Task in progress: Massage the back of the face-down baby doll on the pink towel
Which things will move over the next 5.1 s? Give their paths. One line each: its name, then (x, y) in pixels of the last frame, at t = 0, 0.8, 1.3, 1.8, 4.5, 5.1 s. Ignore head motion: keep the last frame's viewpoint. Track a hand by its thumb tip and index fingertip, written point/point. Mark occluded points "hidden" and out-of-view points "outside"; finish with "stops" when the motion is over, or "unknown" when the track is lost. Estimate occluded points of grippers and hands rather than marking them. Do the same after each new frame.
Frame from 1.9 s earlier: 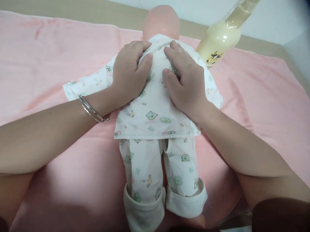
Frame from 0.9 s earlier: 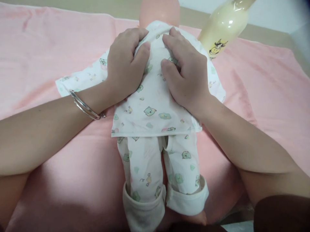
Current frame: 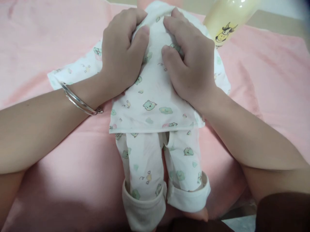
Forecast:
left hand: (142, 32)/(151, 33) (142, 34)/(152, 26) (143, 36)/(153, 27) (143, 35)/(153, 27) (140, 29)/(150, 30) (143, 29)/(153, 39)

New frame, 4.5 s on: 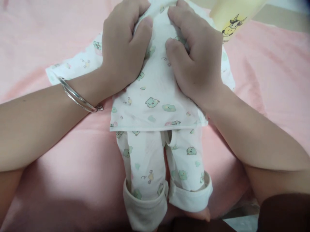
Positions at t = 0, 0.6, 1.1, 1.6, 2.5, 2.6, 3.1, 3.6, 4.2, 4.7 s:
left hand: (143, 21)/(153, 23) (146, 20)/(156, 32) (146, 23)/(155, 18) (145, 22)/(155, 18) (144, 25)/(152, 16) (144, 25)/(152, 16) (144, 25)/(151, 17) (143, 26)/(152, 16) (143, 26)/(152, 14) (145, 25)/(153, 13)

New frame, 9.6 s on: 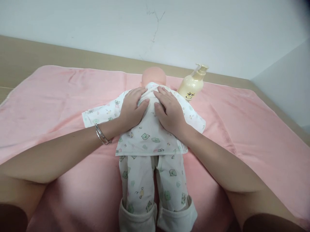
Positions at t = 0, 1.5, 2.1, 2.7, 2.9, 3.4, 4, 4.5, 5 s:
left hand: (148, 99)/(149, 91) (148, 99)/(151, 91) (149, 99)/(153, 92) (148, 100)/(152, 92) (148, 99)/(152, 92) (149, 99)/(153, 92) (151, 100)/(156, 93) (147, 101)/(152, 92) (146, 99)/(152, 93)

